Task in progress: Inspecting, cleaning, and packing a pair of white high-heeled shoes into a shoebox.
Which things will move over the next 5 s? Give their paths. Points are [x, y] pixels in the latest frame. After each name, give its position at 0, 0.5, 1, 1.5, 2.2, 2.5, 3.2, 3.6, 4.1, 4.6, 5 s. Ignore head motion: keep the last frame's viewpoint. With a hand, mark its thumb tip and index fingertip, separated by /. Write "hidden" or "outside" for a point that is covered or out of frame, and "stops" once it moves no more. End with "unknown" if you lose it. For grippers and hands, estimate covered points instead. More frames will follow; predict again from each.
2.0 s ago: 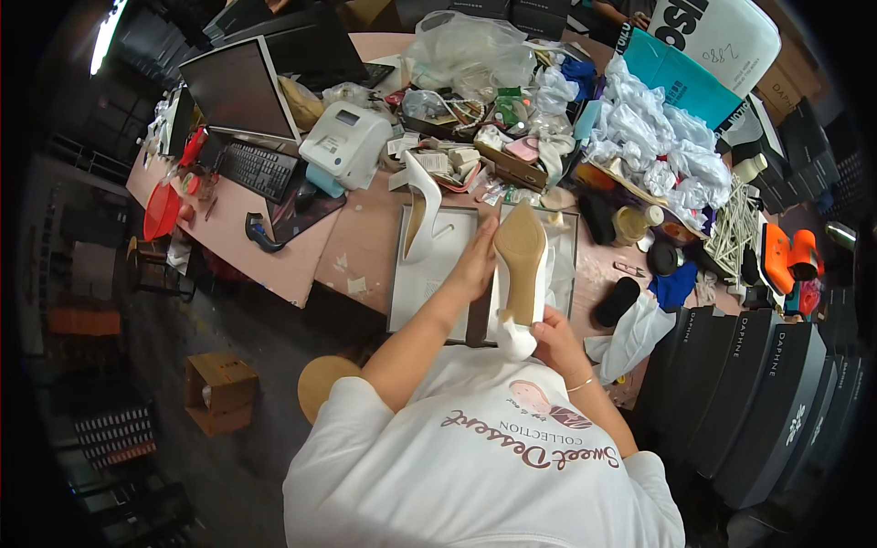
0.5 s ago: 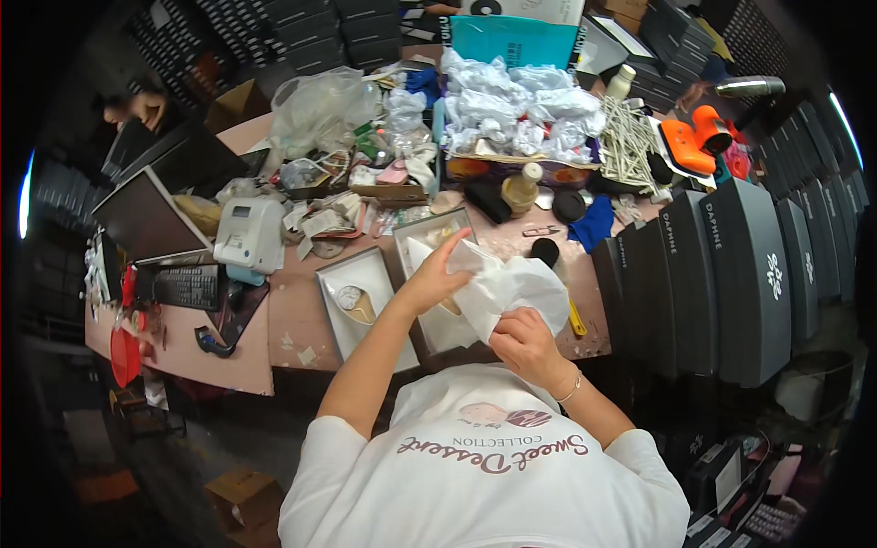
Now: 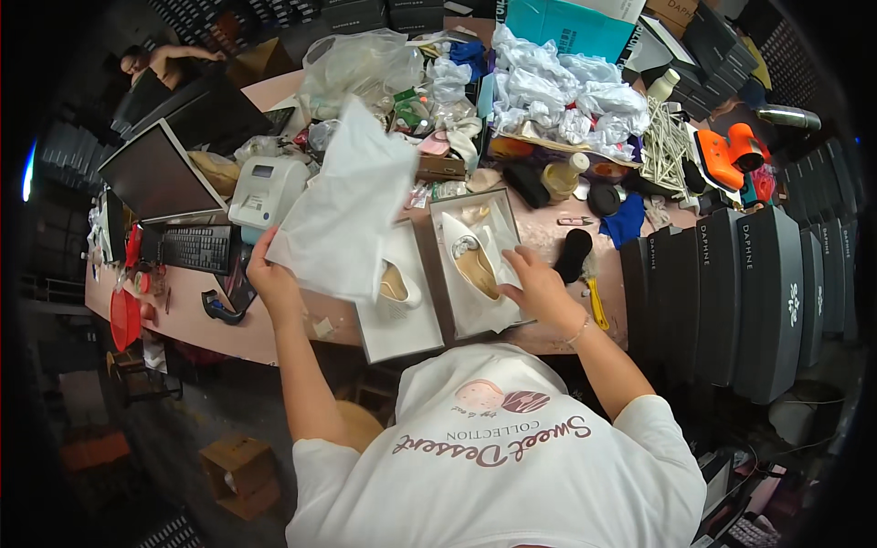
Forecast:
white high-heeled shoe: [473, 263] [518, 277] [515, 271] [542, 285] [539, 291] [508, 290] [489, 293] [524, 277] [539, 293] [541, 301] [520, 319]
white fabric dust bag: [349, 203] [417, 202] [478, 205] [520, 214] [529, 270] [518, 275] [543, 238] [506, 266] [508, 264] [503, 261] [487, 239]
left hand: [294, 245]/[293, 227] [396, 196]/[399, 183] [431, 231]/[432, 214] [497, 271]/[508, 241] [506, 309]/[518, 284] [485, 283]/[487, 262] [456, 263]/[478, 263] [477, 271]/[477, 255] [465, 251]/[470, 235] [455, 251]/[463, 240] [434, 213]/[444, 204]
right hand: [493, 296]/[500, 273] [559, 320]/[535, 294] [544, 283]/[518, 277] [584, 305]/[548, 293] [538, 312]/[535, 290] [484, 352]/[483, 318] [493, 321]/[488, 303] [538, 293]/[522, 286] [589, 306]/[562, 297] [604, 318]/[574, 310] [560, 377]/[573, 353]

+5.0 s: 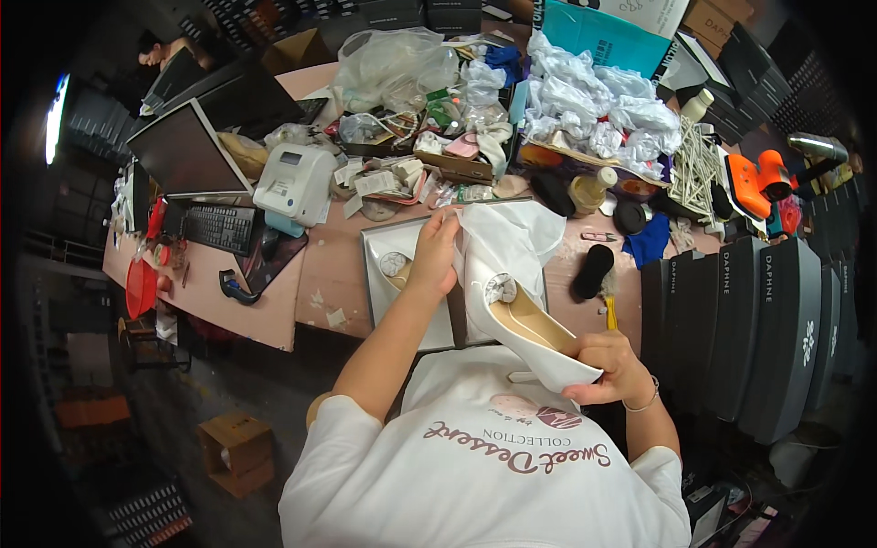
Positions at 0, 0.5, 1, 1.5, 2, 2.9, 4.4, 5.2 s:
white high-heeled shoe: [532, 330] [536, 273] [534, 281] [385, 206] [617, 302] [632, 286] hidden hidden
white fabric dust bag: [507, 247] [526, 246] [531, 274] [400, 186] [617, 302] [629, 285] hidden hidden
white fabric dust bag: hidden hidden hidden [511, 284] [505, 294] [511, 258] [369, 203] [426, 244]
white tissue paper sheet: hidden hidden hidden hidden hidden hidden [478, 286] [539, 237]
left hand: [457, 215]/[468, 207] [525, 337]/[550, 320] [546, 372]/[563, 354] [439, 248]/[426, 232] [515, 272]/[507, 264] [501, 297]/[491, 295] [339, 229]/[330, 230] [375, 264]/[373, 263]
right hand: [565, 393]/[581, 370] [555, 309]/[538, 295] [540, 299]/[541, 280] [515, 306]/[522, 267] [634, 300]/[632, 284] [621, 305]/[621, 280] [505, 300]/[505, 294] [484, 294]/[496, 252]

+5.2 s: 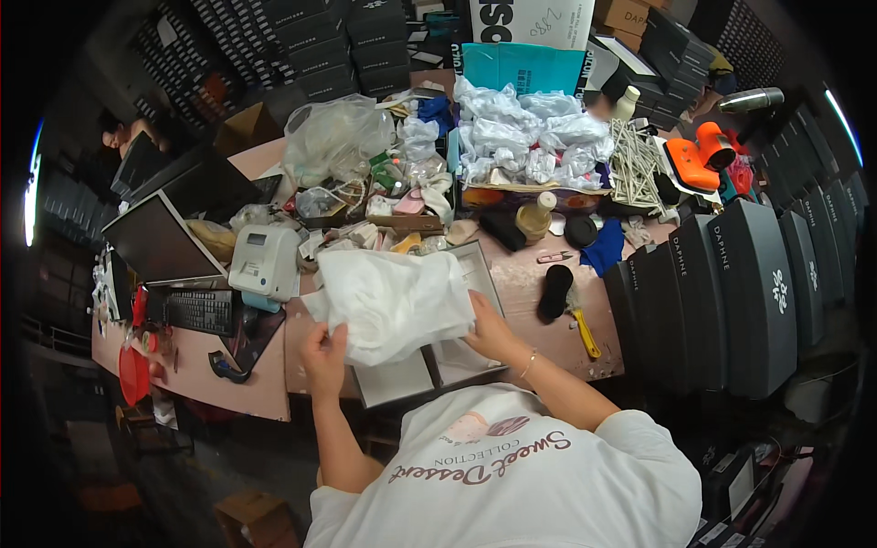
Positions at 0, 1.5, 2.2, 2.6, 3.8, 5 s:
white high-heeled shoe: [374, 326] [374, 326] [381, 327] [457, 304] [484, 411] [515, 497]
white fabric dust bag: [391, 301] [397, 354] [384, 403] [315, 324] [475, 389] [505, 447]
left hand: [349, 327]/[347, 326] [425, 387]/[380, 362] [327, 414]/[332, 411] [277, 286]/[283, 278] [474, 453]/[481, 446] unknown
right hand: [455, 336]/[458, 295] [432, 352]/[440, 349] [402, 354]/[395, 330] [532, 324]/[492, 319] [486, 423]/[473, 405] [478, 529]/[489, 516]

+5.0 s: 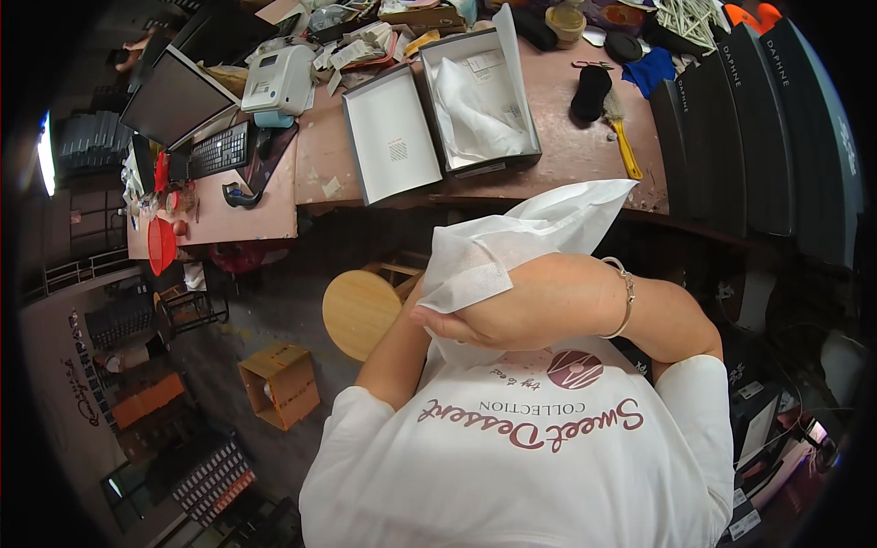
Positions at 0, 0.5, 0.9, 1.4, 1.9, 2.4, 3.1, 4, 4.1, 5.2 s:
white high-heeled shoe: [486, 253] [470, 255] hidden hidden hidden outside [351, 82] [387, 106] [382, 91] [409, 107]
white fabric dust bag: [510, 240] [472, 239] [456, 214] [415, 183] [391, 131] [488, 66] [472, 92] stops
small white cleaning cloth: outside outside outside outside outside outside outside outside outside [496, 89]
right hand: [433, 320]/[462, 313] [425, 337]/[440, 324] [479, 308]/[464, 288] [370, 264]/[364, 257] [405, 188]/[397, 173] [616, 79]/[624, 70] [473, 102]/[459, 77] [447, 93]/[433, 83] [446, 37]/[441, 26] [516, 85]/[521, 80]

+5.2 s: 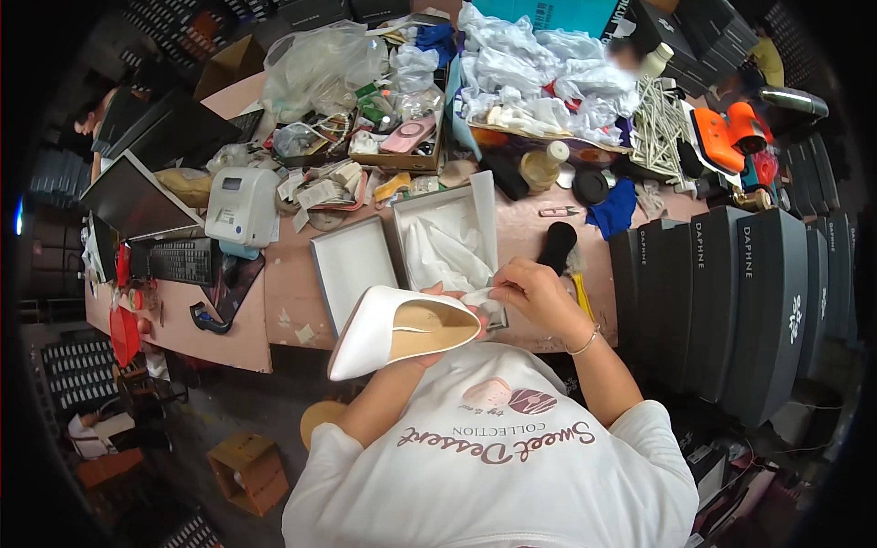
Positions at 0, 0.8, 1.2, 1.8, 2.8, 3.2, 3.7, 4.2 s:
white high-heeled shoe: [401, 332] [441, 309] [422, 299] [429, 299] [445, 321] [459, 324] [495, 331] [502, 339]
small white cleaning cloth: [478, 297] [506, 308] [517, 305] [604, 174] [605, 173] [570, 199] [569, 349] [565, 351]
left hand: [433, 286]/[461, 296] [444, 267]/[478, 279] [442, 262]/[471, 271] [446, 257]/[474, 264] [439, 288]/[470, 297] [451, 294]/[481, 304] [479, 332]/[489, 317] [500, 357]/[502, 332]
right hand: [498, 294]/[502, 286] [499, 280]/[493, 280] [509, 277]/[499, 273] [565, 161]/[566, 152] [596, 169]/[608, 162] [566, 181]/[565, 171] [512, 352]/[507, 347] [517, 361]/[508, 354]

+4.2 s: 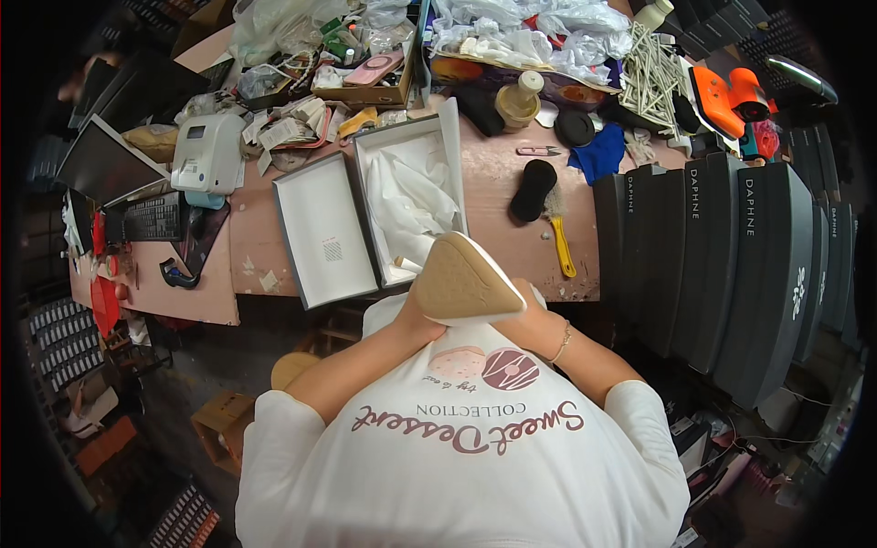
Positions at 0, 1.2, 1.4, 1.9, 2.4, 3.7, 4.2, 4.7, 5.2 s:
white high-heeled shoe: [466, 281] [477, 280] [455, 273] [447, 271] [459, 276] [449, 264] [452, 275] [463, 277] [456, 276]
left hand: [463, 301]/[466, 273] [466, 294]/[470, 273] [451, 274]/[459, 263] [446, 278]/[455, 264] [462, 298]/[465, 274] [439, 265]/[453, 253] [453, 276]/[463, 264] [463, 295]/[469, 273] [455, 286]/[462, 268]

